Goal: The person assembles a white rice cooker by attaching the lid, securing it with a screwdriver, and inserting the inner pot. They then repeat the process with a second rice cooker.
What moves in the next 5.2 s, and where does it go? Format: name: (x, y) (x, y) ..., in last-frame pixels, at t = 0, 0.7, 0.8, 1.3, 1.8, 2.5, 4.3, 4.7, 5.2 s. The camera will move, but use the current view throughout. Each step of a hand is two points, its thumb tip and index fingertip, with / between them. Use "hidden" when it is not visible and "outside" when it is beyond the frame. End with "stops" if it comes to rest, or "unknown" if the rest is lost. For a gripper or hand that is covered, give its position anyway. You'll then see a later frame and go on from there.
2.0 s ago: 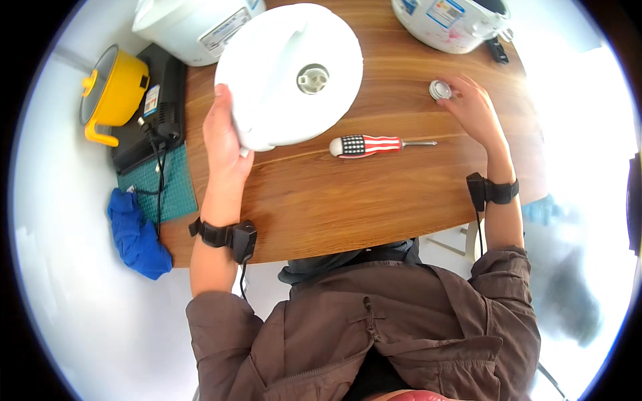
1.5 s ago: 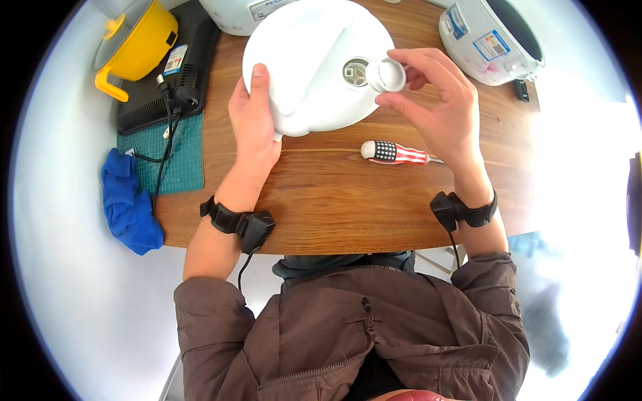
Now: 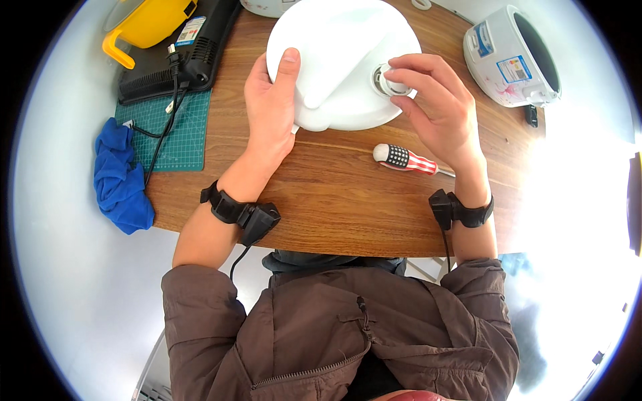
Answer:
white rice cooker lid: (343, 60) (342, 61) (340, 60) (343, 59) (344, 61) (368, 60) (432, 28) outside outside
small round white steam valve cap: (394, 80) (389, 78) (388, 79) (387, 76) (383, 72) (412, 57) (484, 33) outside hidden
white rice cooker body with pink flowers: (512, 58) (512, 58) (512, 58) (512, 58) (512, 58) (512, 58) (512, 58) (510, 68) (477, 90)
left hand: (293, 49)/(300, 46) (290, 51)/(297, 45) (291, 50)/(295, 45) (284, 51)/(292, 47) (279, 49)/(293, 46) (285, 36)/(318, 31) outside outside outside
right hand: (400, 96)/(391, 78) (394, 89)/(395, 76) (391, 89)/(393, 78) (384, 91)/(395, 60) (402, 78)/(408, 58) (442, 53)/(416, 51) (553, 90)/(569, 81) (514, 85)/(521, 66) (448, 105)/(467, 67)

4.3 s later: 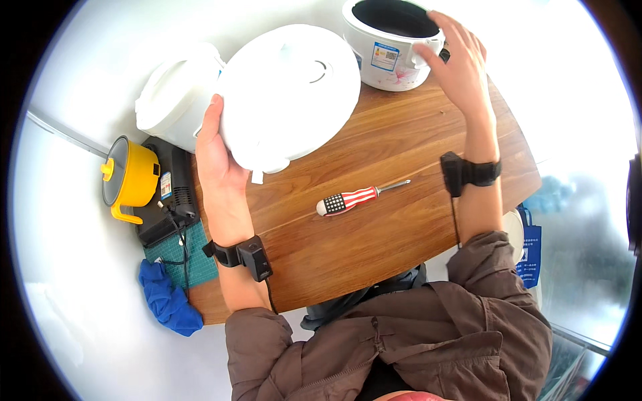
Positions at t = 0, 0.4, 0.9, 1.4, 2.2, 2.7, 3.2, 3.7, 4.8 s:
white rice cooker lid: (289, 96) (262, 79) (254, 82) (322, 72) (355, 57) (355, 65) (354, 75) (356, 78) (355, 83)
small round white steam valve cap: (312, 71) (279, 37) hidden hidden hidden hidden hidden hidden hidden
white rice cooker body with pink flowers: (394, 46) (389, 53) (350, 112) (356, 142) stops
left hand: (217, 97)/(234, 87) (188, 106)/(204, 87) (173, 107)/(189, 88) (225, 65)/(255, 46) (346, 107)/(294, 50) (330, 118)/(272, 58) (329, 131)/(276, 76) (332, 129)/(278, 78) (339, 128)/(291, 92)
right hand: (418, 40)/(425, 15) (399, 65)/(395, 42) (334, 145)/(331, 102) (409, 9)/(364, 23) (418, 18)/(391, 24) (415, 20)/(391, 27) (414, 26)/(395, 33) (415, 27)/(395, 34) (414, 18)/(386, 27)

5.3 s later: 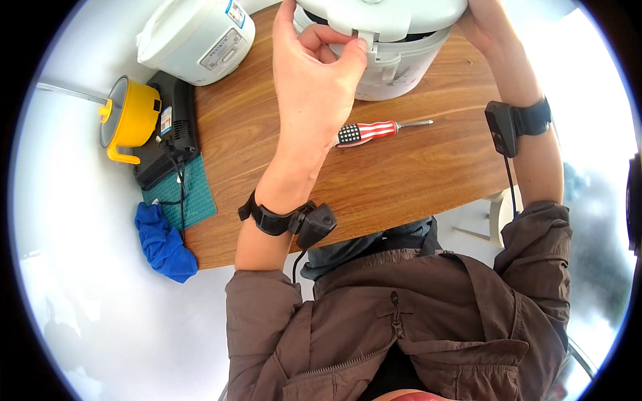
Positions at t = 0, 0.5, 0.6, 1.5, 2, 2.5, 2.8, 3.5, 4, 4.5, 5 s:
white rice cooker lid: (381, 8) (377, 9) (379, 11) (392, 19) (392, 20) (392, 20) (388, 18) (391, 21) (391, 21) (391, 17) outside
white rice cooker body with pink flowers: (386, 64) (386, 64) (386, 64) (384, 67) (384, 68) (384, 61) (380, 58) (384, 58) (385, 58) (384, 56) (378, 51)
left hand: (360, 41)/(304, 3) (361, 44)/outside (359, 50)/(298, 1) (371, 66)/(361, 26) (377, 66)/(365, 31) (368, 61)/(363, 31) (373, 57)/(325, 7) (367, 44)/(360, 11) (362, 38)/(358, 11) (366, 40)/(360, 9) (363, 48)/(357, 16)

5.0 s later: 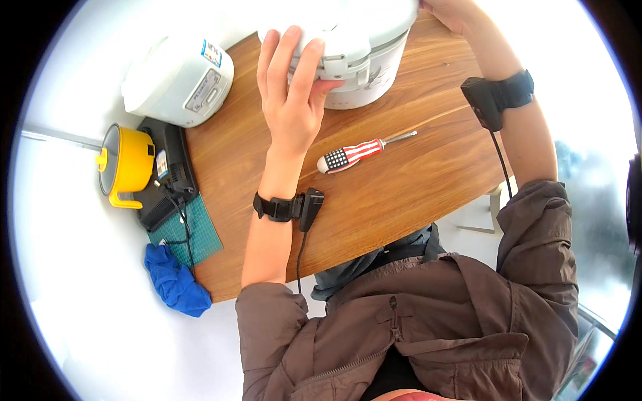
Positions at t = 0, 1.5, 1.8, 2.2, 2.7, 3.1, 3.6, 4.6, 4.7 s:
white rice cooker lid: (343, 18) (336, 10) (336, 10) (338, 10) (354, 7) (365, 8) (376, 12) (356, 16) (355, 16)
white rice cooker body with pink flowers: (353, 74) (342, 76) (342, 76) (346, 74) (353, 76) (364, 74) (381, 73) (363, 76) (363, 76)
stars-and-stripes screwdriver: (355, 153) (355, 153) (343, 158) (457, 117) (500, 124) (503, 117) (500, 122) (485, 129) (483, 130)
left hand: (338, 74)/(326, 44) (313, 80)/(256, 25) (329, 87)/(241, 37) (345, 104)/(269, 50) (379, 101)/(298, 68) (392, 105)/(314, 72) outside outside outside
right hand: outside (364, 168)/(350, 146) (357, 160)/(330, 147) (442, 122)/(470, 87) (502, 137)/(538, 124) (502, 127)/(533, 123) (492, 136)/(531, 133) (498, 154)/(495, 130) (483, 158)/(499, 128)

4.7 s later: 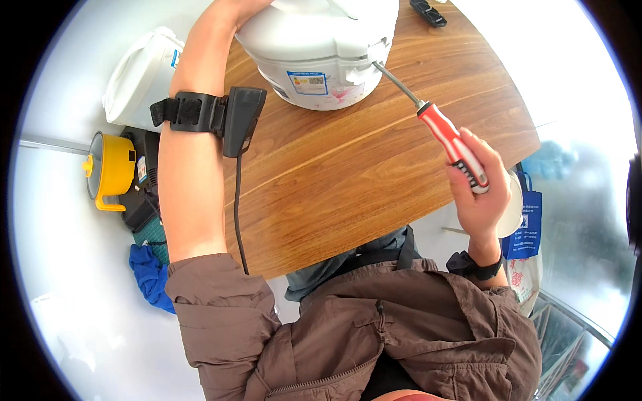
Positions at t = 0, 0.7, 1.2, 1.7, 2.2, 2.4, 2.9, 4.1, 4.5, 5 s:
white rice cooker lid: (316, 18) (318, 16) (314, 16) (311, 15) (312, 13) (308, 13) (270, 19) (256, 20) stops
white rice cooker body with pink flowers: (320, 80) (320, 79) (318, 79) (315, 77) (316, 75) (313, 74) (290, 72) (279, 77) stops
stars-and-stripes screwdriver: (443, 133) (454, 130) (451, 128) (448, 124) (451, 125) (454, 111) (435, 37) (418, 45) (420, 50) (427, 46)
right hand: (448, 162)/(465, 129) (465, 148)/(490, 116) (451, 155)/(476, 126) (457, 150)/(479, 131) (454, 150)/(480, 126) (470, 129)/(493, 102) (459, 38)/(450, 25) (433, 53)/(433, 32) (438, 57)/(440, 35) (460, 49)/(452, 24)

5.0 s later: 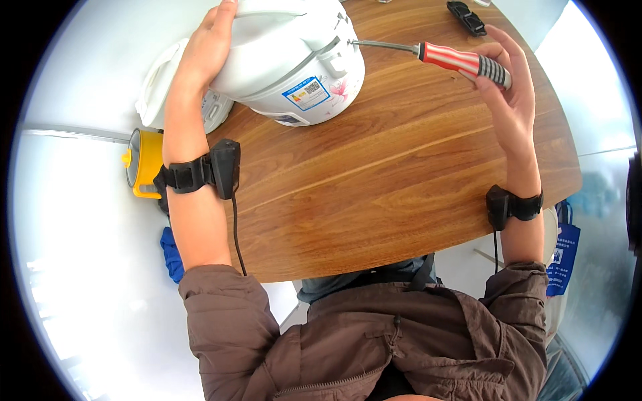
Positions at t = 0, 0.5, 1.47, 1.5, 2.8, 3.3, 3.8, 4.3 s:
stars-and-stripes screwdriver: (449, 58) (447, 65) (453, 61) (453, 61) (439, 59) (418, 69) stops
small metal screw: (351, 42) (355, 43) hidden hidden hidden hidden hidden (282, 138)
left hand: (224, 0)/(228, 13) (228, 3)/(227, 9) (354, 44)/(358, 38) (352, 43)/(357, 38) (366, 137)/(363, 131) (297, 144)/(293, 143) (285, 137)/(282, 137) (278, 128)/(275, 121)
right hand: (488, 62)/(482, 29) (467, 68)/(472, 31) (471, 74)/(476, 36) (473, 72)/(475, 36) (459, 62)/(452, 59) (430, 84)/(431, 66) (426, 86)/(434, 62) (412, 44)/(417, 23)

